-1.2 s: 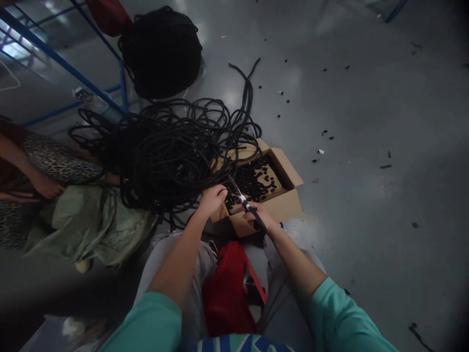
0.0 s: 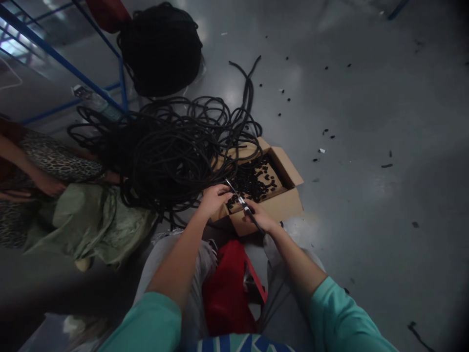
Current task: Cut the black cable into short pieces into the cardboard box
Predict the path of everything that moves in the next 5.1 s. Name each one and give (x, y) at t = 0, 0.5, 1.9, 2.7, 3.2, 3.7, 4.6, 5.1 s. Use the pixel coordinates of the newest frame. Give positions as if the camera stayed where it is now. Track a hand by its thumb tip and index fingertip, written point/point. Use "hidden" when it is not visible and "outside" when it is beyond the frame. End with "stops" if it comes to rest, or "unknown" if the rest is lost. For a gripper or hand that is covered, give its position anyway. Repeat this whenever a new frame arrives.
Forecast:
black-handled scissors: (242, 201) (241, 202) (241, 203) (240, 202) (240, 200) (241, 200) (254, 195) (245, 199)
black cable: (226, 193) (225, 192) (227, 195) (225, 193) (225, 195) (225, 196) (221, 199) (217, 197)
left hand: (232, 195)/(232, 190) (231, 195)/(234, 192) (232, 198)/(234, 198) (230, 193)/(232, 193) (231, 187)/(229, 195) (233, 185)/(230, 195) (228, 185)/(229, 184) (224, 182)/(226, 185)
right hand: (245, 219)/(238, 205) (243, 220)/(237, 204) (241, 221)/(235, 205) (241, 219)/(234, 208) (241, 218)/(235, 207) (241, 218)/(235, 208) (250, 206)/(244, 195) (244, 212)/(243, 195)

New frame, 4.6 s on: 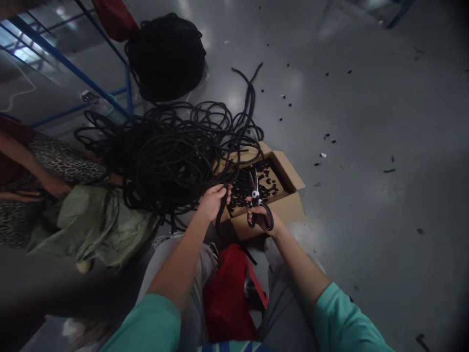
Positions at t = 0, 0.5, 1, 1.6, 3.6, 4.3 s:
black-handled scissors: (256, 198) (247, 202) (250, 199) (259, 194) (256, 328) outside
black cable: (223, 202) (219, 201) (218, 204) (217, 204) hidden outside
right hand: (251, 210)/(246, 199) (245, 216)/(244, 198) (253, 209)/(251, 194) (253, 200)/(252, 196) outside/(236, 311) outside

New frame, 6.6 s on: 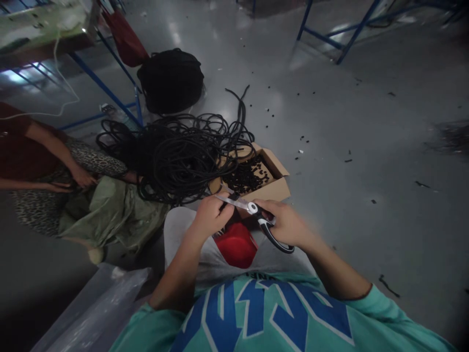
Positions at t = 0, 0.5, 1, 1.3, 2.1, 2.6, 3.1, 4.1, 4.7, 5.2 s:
black-handled scissors: (254, 209) (258, 208) (259, 208) (258, 206) (256, 198) (256, 193) stops
black cable: (227, 201) (234, 196) (236, 197) (236, 194) (240, 189) (239, 187) (237, 182) (238, 191) (237, 193) (232, 191)
left hand: (230, 204)/(231, 211) (238, 198)/(239, 191) (243, 198)/(244, 193) (244, 194)/(244, 189) (244, 183)/(241, 193) (248, 178)/(241, 188) (247, 181)/(243, 182) (246, 179)/(245, 186) stops
right hand: (263, 223)/(250, 211) (263, 229)/(250, 215) (262, 230)/(249, 210) (260, 224)/(250, 211) (257, 216)/(250, 204) (257, 211)/(249, 197) (257, 208)/(250, 198) (255, 209)/(248, 194) (257, 205)/(249, 193) (260, 210)/(248, 193)

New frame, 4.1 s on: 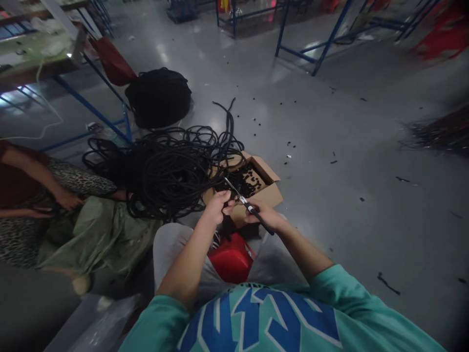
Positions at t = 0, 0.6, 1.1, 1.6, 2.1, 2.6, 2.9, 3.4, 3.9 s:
black cable: (226, 203) (227, 205) (220, 205) (218, 204) (221, 198) (222, 194) (223, 193) (224, 194) (227, 192)
left hand: (233, 191)/(233, 197) (233, 189)/(234, 195) (233, 189)/(231, 197) (232, 188)/(228, 196) (232, 189)/(230, 189) (228, 194)/(227, 190) (229, 193)/(228, 189) (231, 194)/(230, 193) (233, 193)/(233, 191)

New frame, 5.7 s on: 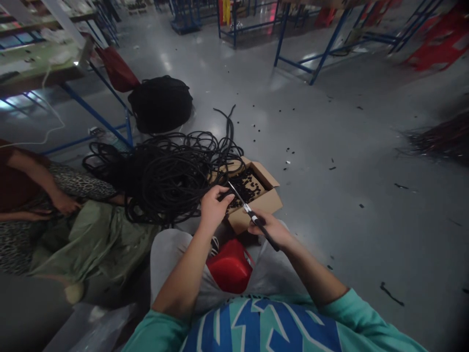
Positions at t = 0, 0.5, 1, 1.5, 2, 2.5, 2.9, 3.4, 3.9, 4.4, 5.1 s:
black cable: (224, 196) (227, 199) (228, 198) (229, 200) (229, 198) (228, 198) (227, 199) (228, 207) (225, 209) (222, 208) (227, 197)
left hand: (232, 195)/(231, 192) (230, 198)/(230, 196) (233, 197)/(232, 195) (236, 200)/(235, 196) (235, 199)/(234, 195) (236, 197)/(234, 193) (235, 197)/(236, 198) (237, 193)/(236, 199) (236, 195)/(237, 202) (236, 193)/(235, 199) (239, 198)/(233, 196)
right hand: (249, 230)/(242, 212) (248, 231)/(241, 213) (249, 234)/(242, 222) (249, 231)/(243, 211) (249, 227)/(242, 215) (246, 224)/(239, 211) (250, 224)/(243, 204) (250, 223)/(243, 212) (249, 228)/(241, 210) (252, 223)/(245, 212) (251, 228)/(245, 205)

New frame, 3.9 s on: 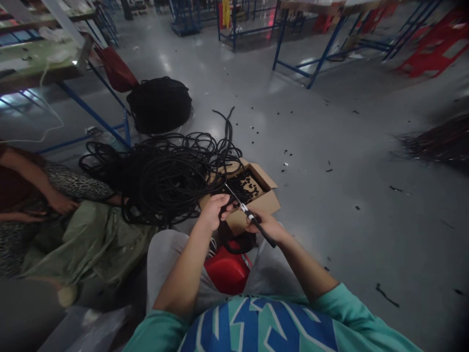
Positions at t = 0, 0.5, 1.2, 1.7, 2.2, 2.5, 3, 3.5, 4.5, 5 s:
black cable: (223, 209) (220, 209) (225, 198) (221, 200) (222, 204) (222, 206) (222, 210) (224, 204) (229, 202) (229, 201)
left hand: (234, 196)/(235, 203) (233, 194)/(233, 200) (236, 199)/(231, 197) (229, 196)/(225, 196) (231, 202)/(227, 201) (234, 206)/(228, 205) (234, 202)/(232, 207) (231, 206)/(232, 201) (235, 204)/(236, 200) (236, 201)/(234, 210)

